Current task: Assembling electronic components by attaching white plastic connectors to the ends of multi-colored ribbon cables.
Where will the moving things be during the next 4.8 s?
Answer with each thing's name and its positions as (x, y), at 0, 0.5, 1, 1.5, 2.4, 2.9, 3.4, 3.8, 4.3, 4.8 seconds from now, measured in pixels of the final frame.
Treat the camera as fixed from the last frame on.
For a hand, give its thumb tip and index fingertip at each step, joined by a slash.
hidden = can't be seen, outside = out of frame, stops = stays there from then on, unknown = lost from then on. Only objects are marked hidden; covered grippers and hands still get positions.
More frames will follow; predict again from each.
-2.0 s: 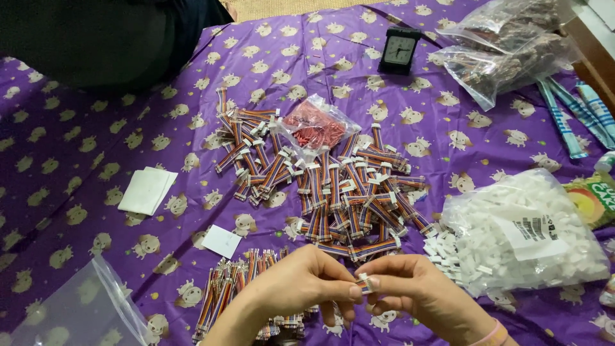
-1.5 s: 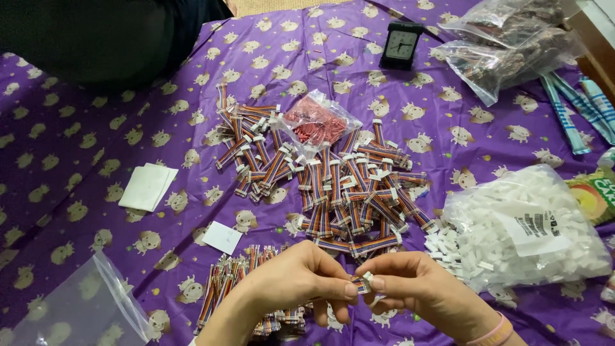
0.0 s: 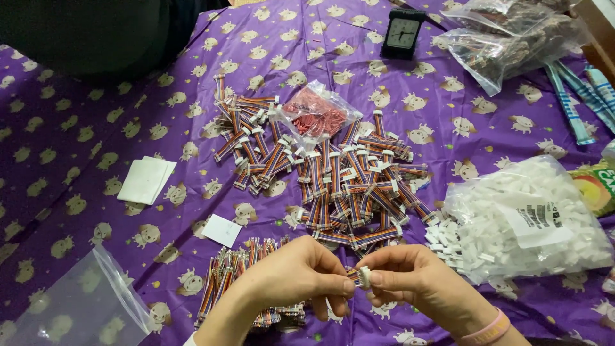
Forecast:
multi-colored ribbon cable: (352, 277) (351, 277) (349, 275) (354, 274) (354, 271) (352, 277) (353, 275) (351, 277) (354, 197) (354, 197)
white plastic connector: (365, 277) (364, 276) (360, 274) (365, 270) (364, 268) (361, 275) (362, 274) (359, 277) (348, 177) (348, 177)
left hand: (350, 290)/(345, 303) (351, 289)/(346, 301) (345, 281)/(343, 297) (348, 267)/(345, 290) (351, 278)/(345, 300) (347, 279)/(335, 298) (351, 280)/(344, 296) (350, 281)/(336, 290) (341, 235)/(336, 204) (337, 289)/(338, 280)
right hand: (376, 277)/(363, 268) (370, 280)/(360, 272) (363, 280)/(356, 274) (370, 271)/(361, 262) (369, 271)/(362, 262) (364, 282)/(355, 272) (364, 281)/(357, 270) (363, 283)/(356, 273) (426, 253)/(438, 227) (423, 247)/(432, 238)

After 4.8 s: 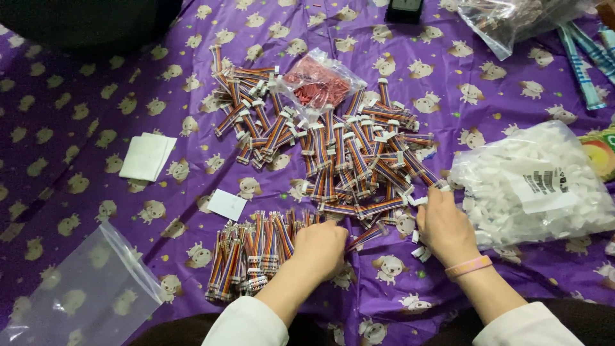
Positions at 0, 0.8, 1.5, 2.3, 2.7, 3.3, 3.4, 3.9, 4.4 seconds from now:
multi-colored ribbon cable: (364, 237) (346, 221) (355, 196) (351, 259) (350, 263) (363, 235) (355, 244) stops
handful of white connectors: hidden (402, 229) hidden hidden hidden hidden hidden (414, 235) hidden
left hand: (337, 251)/(338, 243) (320, 204)/(321, 209) (369, 220)/(379, 224) (381, 236)/(388, 248) (379, 241)/(388, 249) (374, 228)/(383, 233) stops
right hand: (423, 208)/(433, 199) (420, 218)/(386, 207) (372, 237)/(373, 251) (382, 225)/(371, 224) (383, 228)/(371, 225) (389, 212)/(377, 217) (410, 196)/(396, 199) (401, 214)/(381, 200) (394, 216)/(381, 214)

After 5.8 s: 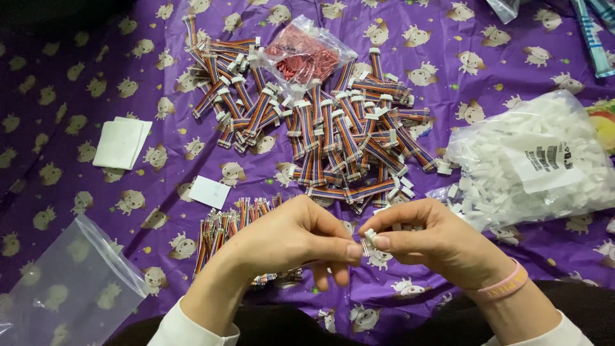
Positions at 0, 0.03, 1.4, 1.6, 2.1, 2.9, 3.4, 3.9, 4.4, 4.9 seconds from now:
multi-colored ribbon cable: (346, 250) (346, 250) (345, 233) (351, 224) (354, 227) (355, 227) (348, 227) (349, 223) (333, 133) (333, 133)
white plastic connector: (370, 235) (370, 234) (355, 236) (361, 222) (366, 225) (364, 226) (359, 227) (359, 218) (342, 111) (342, 111)
left hand: (357, 256)/(352, 270) (357, 256)/(353, 270) (350, 244)/(343, 260) (352, 242)/(352, 252) (345, 222)/(339, 250) (348, 232)/(341, 252) (345, 233)/(339, 247) (347, 220)/(341, 237) (318, 246)/(324, 238) (339, 220)/(347, 213)
right hand: (382, 244)/(365, 233) (382, 243)/(366, 233) (362, 243)/(354, 234) (366, 229)/(360, 221) (370, 230)/(362, 220) (365, 233)/(359, 222) (361, 235)/(353, 223) (363, 223)/(354, 216) (366, 185)/(360, 203) (358, 212)/(355, 232)

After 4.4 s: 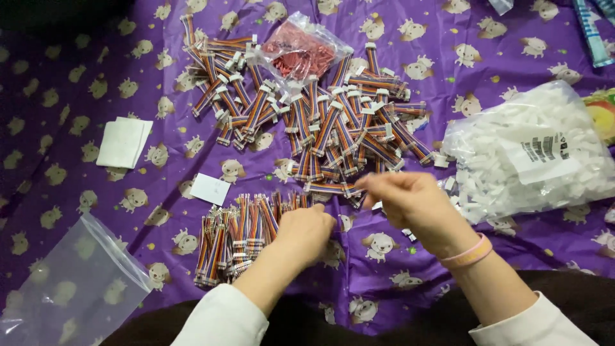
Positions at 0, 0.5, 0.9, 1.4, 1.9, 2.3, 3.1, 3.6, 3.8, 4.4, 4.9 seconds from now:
handful of white connectors: hidden hidden hidden hidden hidden (398, 214) (393, 232) (394, 226) (395, 223) (397, 215) hidden
multi-colored ribbon cable: hidden (346, 195) (351, 171) (334, 208) (338, 241) (358, 187) (358, 222) (357, 221) (361, 219) (362, 233) (365, 227)
white plastic connector: hidden hidden hidden hidden hidden hidden (358, 213) (370, 217) (370, 217) (369, 216) (372, 221)
left hand: (319, 238)/(325, 230) (338, 211)/(346, 204) (362, 200)/(367, 204) (351, 178)/(365, 181) (369, 212)/(383, 221) (362, 194)/(370, 191) (349, 231)/(361, 229) (352, 227)/(362, 230) (355, 224)/(361, 235) (358, 238)/(361, 246) (358, 233)/(363, 240)
right hand: (365, 176)/(359, 194) (357, 204)/(355, 223) (361, 215)/(354, 216) (376, 192)/(363, 198) (379, 197)/(362, 196) (390, 184)/(377, 179) (367, 210)/(354, 209) (376, 234)/(353, 219) (363, 241)/(369, 257) (376, 220)/(361, 216) (376, 214)/(362, 211)

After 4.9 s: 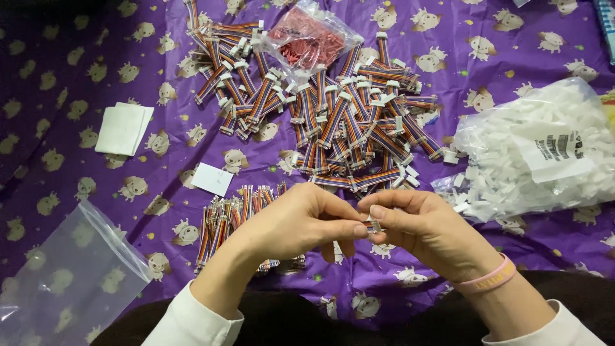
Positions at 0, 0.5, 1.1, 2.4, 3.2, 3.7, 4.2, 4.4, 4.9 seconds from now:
multi-colored ribbon cable: (368, 227) (370, 240) (359, 224) (359, 225) (348, 217) stops
white plastic connector: (375, 220) (363, 220) (370, 220) (370, 220) (359, 218) (363, 210) (358, 214) stops
left hand: (361, 233)/(365, 240) (363, 246)/(371, 248) (353, 231)/(349, 243) (353, 233)/(345, 247) (347, 233)/(342, 252) (346, 228)/(350, 238) (339, 220)/(326, 228) (337, 221)/(328, 229) (344, 223)/(340, 238)
right hand: (379, 214)/(364, 209) (370, 227)/(353, 221) (382, 225)/(366, 213) (380, 226)/(366, 213) (364, 224)/(357, 219) (367, 221)/(361, 210) (364, 221)/(357, 212) (360, 224)/(354, 212) (359, 223)/(351, 215)

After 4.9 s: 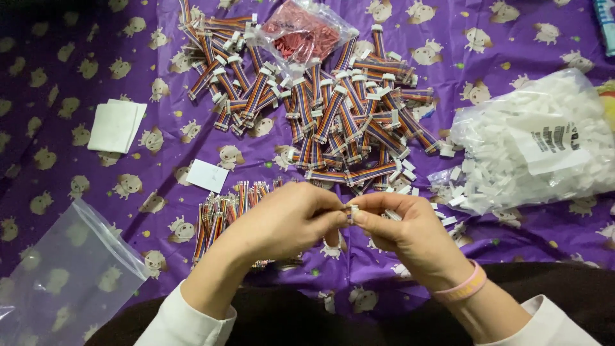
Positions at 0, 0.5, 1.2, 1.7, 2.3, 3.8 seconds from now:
multi-colored ribbon cable: (346, 212) (349, 221) (318, 165) (320, 141) stops
white plastic connector: (355, 213) (360, 219) (323, 135) (306, 120) stops
multi-colored ribbon cable: hidden hidden hidden hidden (349, 173) (341, 242)
left hand: (342, 221)/(339, 235) (343, 218)/(330, 224) (310, 161)/(303, 132) (311, 229)/(294, 222) (352, 208)/(363, 216) (373, 213)/(383, 224)
right hand: (357, 220)/(349, 212) (363, 223)/(353, 216) (376, 190)/(365, 195) (355, 211)/(350, 225) (355, 216)/(351, 244) (377, 192)/(366, 201)

